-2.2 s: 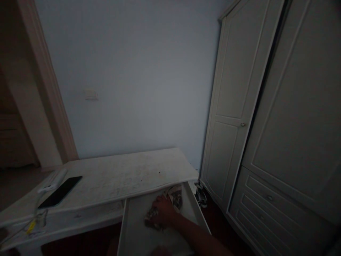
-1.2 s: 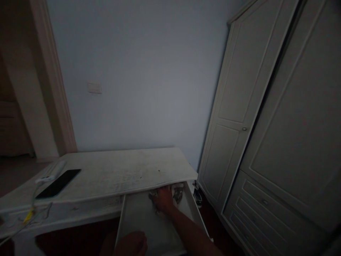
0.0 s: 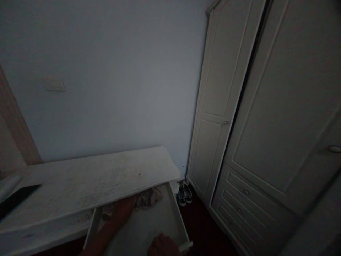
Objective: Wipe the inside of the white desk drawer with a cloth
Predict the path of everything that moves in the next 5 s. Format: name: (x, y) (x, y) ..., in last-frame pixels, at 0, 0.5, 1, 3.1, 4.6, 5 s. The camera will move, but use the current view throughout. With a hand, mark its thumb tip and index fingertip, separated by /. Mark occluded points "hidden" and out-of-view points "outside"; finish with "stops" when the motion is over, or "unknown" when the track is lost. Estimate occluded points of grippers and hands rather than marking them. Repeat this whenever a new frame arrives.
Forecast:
patterned beige cloth: (133, 203) (130, 223) (130, 209) hidden hidden (118, 248)
left hand: (130, 202)/(138, 192) (113, 246)/(129, 218) (118, 209)/(127, 197) unknown
right hand: (141, 254)/(149, 250) outside/(148, 254) outside (150, 251)/outside (148, 255)/outside (148, 255)/outside

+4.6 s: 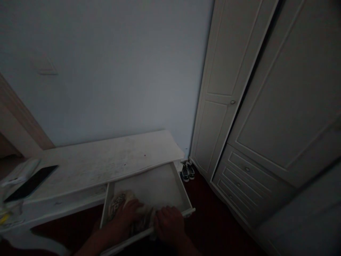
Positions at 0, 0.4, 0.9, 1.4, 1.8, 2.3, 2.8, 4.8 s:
patterned beige cloth: hidden (133, 212) (137, 192) (163, 188) (145, 198) (140, 196) (155, 186) (134, 205)

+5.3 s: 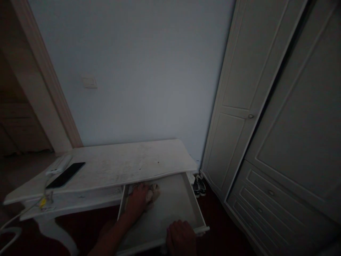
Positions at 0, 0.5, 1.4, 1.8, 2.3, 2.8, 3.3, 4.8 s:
patterned beige cloth: (144, 196) (150, 201) (147, 194) (162, 210) (157, 194) (142, 195) (145, 218) (170, 213)
left hand: (146, 200)/(150, 187) (155, 209)/(155, 191) (155, 191)/(152, 181) (170, 218)/(171, 204) (161, 194)/(161, 185) (146, 194)/(145, 183) (153, 230)/(156, 215) (178, 227)/(181, 223)

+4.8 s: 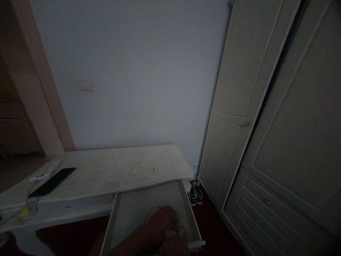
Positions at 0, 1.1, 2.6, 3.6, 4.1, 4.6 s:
patterned beige cloth: (164, 224) (113, 255) (117, 245) (117, 231) (119, 244) (130, 253)
left hand: (172, 240)/(175, 235) outside/(131, 244) (103, 253)/(120, 235) (119, 231)/(126, 218) outside/(122, 242) outside/(138, 250)
right hand: (162, 245)/(162, 248) (164, 246)/(163, 252) (194, 245)/(198, 239) outside/(164, 250) stops

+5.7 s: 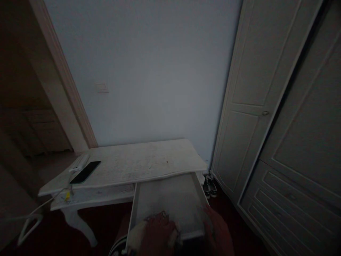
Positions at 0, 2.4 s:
patterned beige cloth: (155, 235) (197, 195)
left hand: (172, 249)/(174, 230) (195, 193)/(190, 180)
right hand: (205, 224)/(203, 210) (211, 223)/(212, 210)

